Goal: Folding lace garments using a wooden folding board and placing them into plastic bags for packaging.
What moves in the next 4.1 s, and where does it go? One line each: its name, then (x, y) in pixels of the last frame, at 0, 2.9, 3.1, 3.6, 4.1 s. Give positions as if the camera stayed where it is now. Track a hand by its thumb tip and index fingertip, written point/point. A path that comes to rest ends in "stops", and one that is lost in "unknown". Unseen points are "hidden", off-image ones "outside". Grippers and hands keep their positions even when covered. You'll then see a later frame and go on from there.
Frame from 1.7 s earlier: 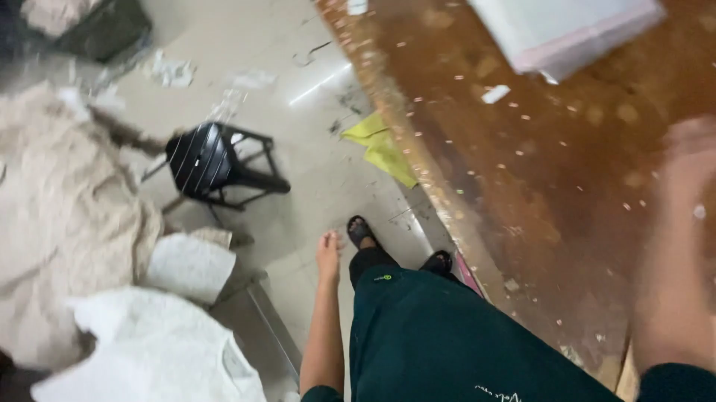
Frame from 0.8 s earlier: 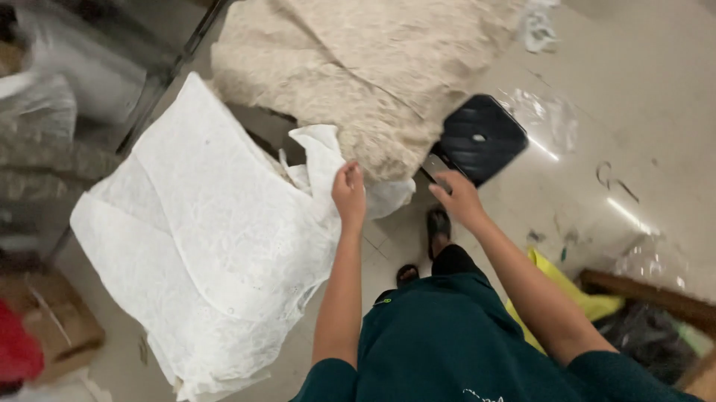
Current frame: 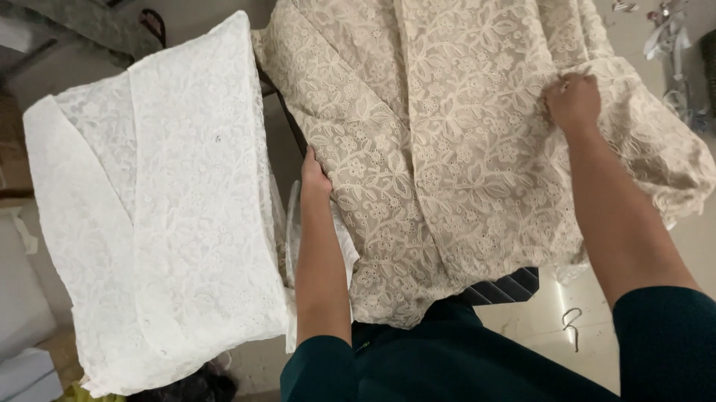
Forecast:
beige lace garment: (447, 145) outside outside outside outside
left hand: (310, 142)/(322, 147) outside outside outside outside
right hand: (552, 85)/(563, 78) outside outside outside outside

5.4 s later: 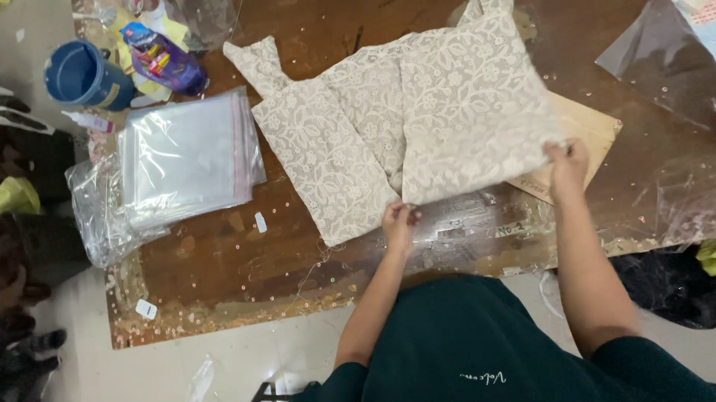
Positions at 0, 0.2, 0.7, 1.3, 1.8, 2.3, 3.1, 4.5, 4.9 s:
beige lace garment: (408, 125) (411, 124) (410, 140) (408, 129) (415, 146) (424, 152) (435, 171) (435, 168) (429, 162)
wooden folding board: (576, 143) (576, 143) (576, 143) (576, 143) (576, 143) (576, 143) (576, 143) hidden (646, 61)
left hand: (411, 206)/(409, 202) (409, 206)/(409, 196) (422, 232)/(418, 227) (413, 202)/(413, 198) (410, 240)/(409, 224) (326, 236)/(324, 231) (349, 267)/(343, 266) (464, 248)/(462, 223) (440, 210)/(435, 193)
right hand: (547, 147)/(557, 150) (572, 134)/(579, 139) (527, 197)/(524, 198) (550, 151)/(557, 155) (558, 195)/(563, 190) (581, 186)/(584, 192) (592, 211)/(598, 216) (586, 155)/(592, 164) (689, 138)/(693, 144)

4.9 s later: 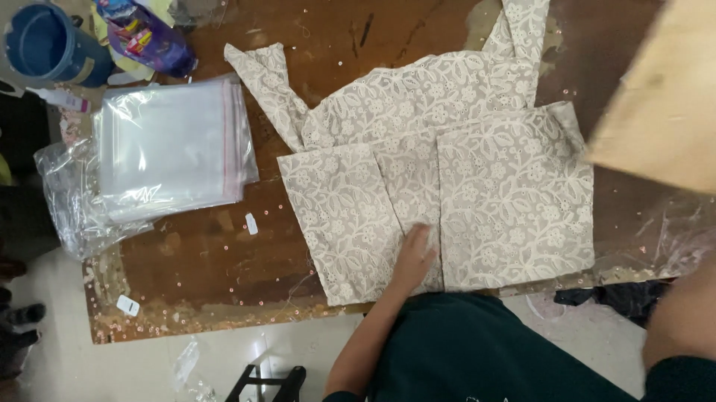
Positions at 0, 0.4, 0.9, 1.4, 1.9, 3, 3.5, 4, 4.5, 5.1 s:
beige lace garment: (431, 184) (431, 184) (431, 184) (428, 193) (438, 187) (465, 189) (469, 195) (468, 198) (473, 199) (473, 192)
wooden folding board: (666, 100) (401, 111) (390, 106) (402, 94) stops
left hand: (439, 245)/(433, 223) (375, 168)/(361, 153) (355, 205)/(347, 191) (343, 276)/(339, 264) (400, 264)/(403, 257) (417, 273)/(418, 262) (355, 261)/(349, 249) (439, 303)/(440, 276) (442, 314)/(444, 284) (450, 300)/(457, 285)
right hand: (693, 183)/(697, 188) (457, 130)/(464, 129) (401, 183)/(395, 161) (294, 270)/(294, 250) (391, 199)/(402, 176) (416, 233)/(420, 211) (409, 199)/(407, 187) (581, 172)/(597, 182) (467, 282)/(460, 273) (566, 192)/(593, 187)

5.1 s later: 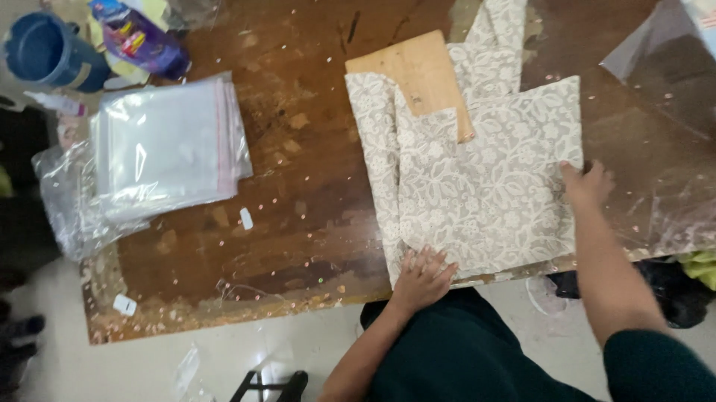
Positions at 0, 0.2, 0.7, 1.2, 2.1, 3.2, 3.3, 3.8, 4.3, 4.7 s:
beige lace garment: (470, 173) (458, 169) (453, 167) (442, 164) (413, 178) (395, 174) (397, 173) (399, 165) (395, 154) (407, 153)
left hand: (450, 276)/(456, 260) (442, 270)/(443, 245) (418, 195)/(396, 194) (509, 230)/(493, 219) (405, 182)/(418, 166) (247, 164)/(246, 171) (244, 172)/(245, 177) (288, 217)/(282, 211) (419, 121)/(411, 97) (467, 149)/(471, 129)
right hand: (562, 167)/(589, 161) (521, 157)/(543, 139) (463, 177)/(453, 162) (502, 88)/(504, 90) (416, 254)/(412, 230) (411, 253)/(405, 230) (412, 253)/(407, 230) (397, 164)/(407, 136) (391, 188)/(387, 155) (401, 182)/(407, 170)

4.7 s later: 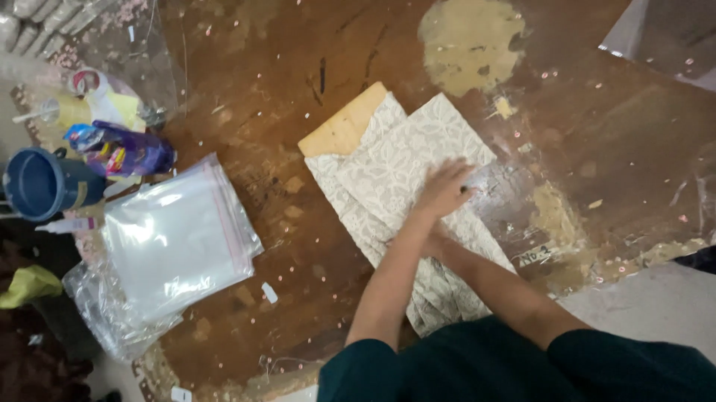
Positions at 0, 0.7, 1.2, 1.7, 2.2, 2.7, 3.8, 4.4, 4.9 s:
beige lace garment: (412, 207) (421, 227) (391, 194) (426, 254) (417, 266) (412, 270) (421, 239) (412, 296) (405, 311)
wooden folding board: (345, 125) (345, 125) (345, 125) (370, 216) (414, 278) (453, 335) (553, 272) (542, 173) (542, 173)
left hand: (475, 194)/(474, 170) (387, 310)/(382, 292) (366, 243)/(365, 235) (371, 296)/(375, 302) (350, 304)/(343, 294) (384, 321)/(367, 309) (412, 296)/(397, 286) (380, 327)/(370, 320) (404, 317)/(373, 303)
right hand: (412, 235)/(416, 220) (497, 237)/(495, 206) (440, 197)/(441, 191) (461, 245)/(473, 245) (454, 265)/(456, 215) (463, 280)/(453, 255) (599, 324)/(607, 318) (421, 251)/(426, 223) (396, 306)/(407, 263)

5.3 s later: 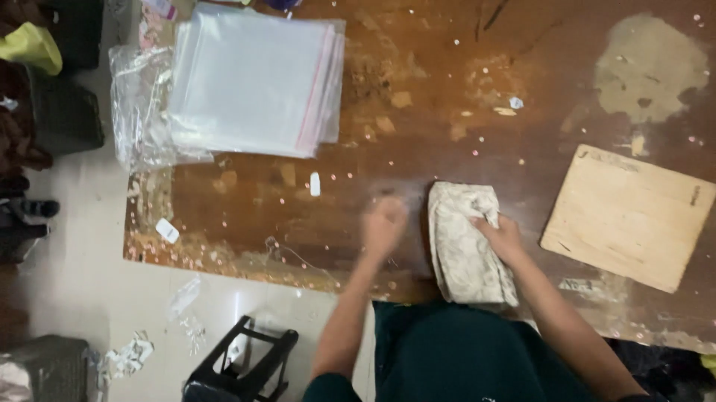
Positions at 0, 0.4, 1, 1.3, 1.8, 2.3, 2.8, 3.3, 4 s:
beige lace garment: (470, 243) (464, 232) (535, 255) (586, 286) (567, 309) (506, 250) (507, 257) (532, 270) (516, 234)
clear plastic bag: hidden (250, 75) (419, 216) (442, 227) (505, 222) (476, 188) (495, 205) (530, 225) (507, 228)
left hand: (401, 209)/(400, 203) (291, 126)/(290, 125) (449, 254)/(446, 251) (503, 264)/(496, 244) (544, 250)/(562, 246) (548, 280)/(564, 267) (557, 301)/(574, 291) (506, 242)/(498, 228) (497, 226)/(482, 199)
right hand: (475, 215)/(479, 222) (473, 209)/(475, 223) (553, 233)/(555, 245) (608, 269)/(609, 276) (553, 289)/(556, 274) (514, 257)/(519, 255) (502, 253)/(512, 244) (529, 241)/(534, 227) (513, 207)/(539, 190)

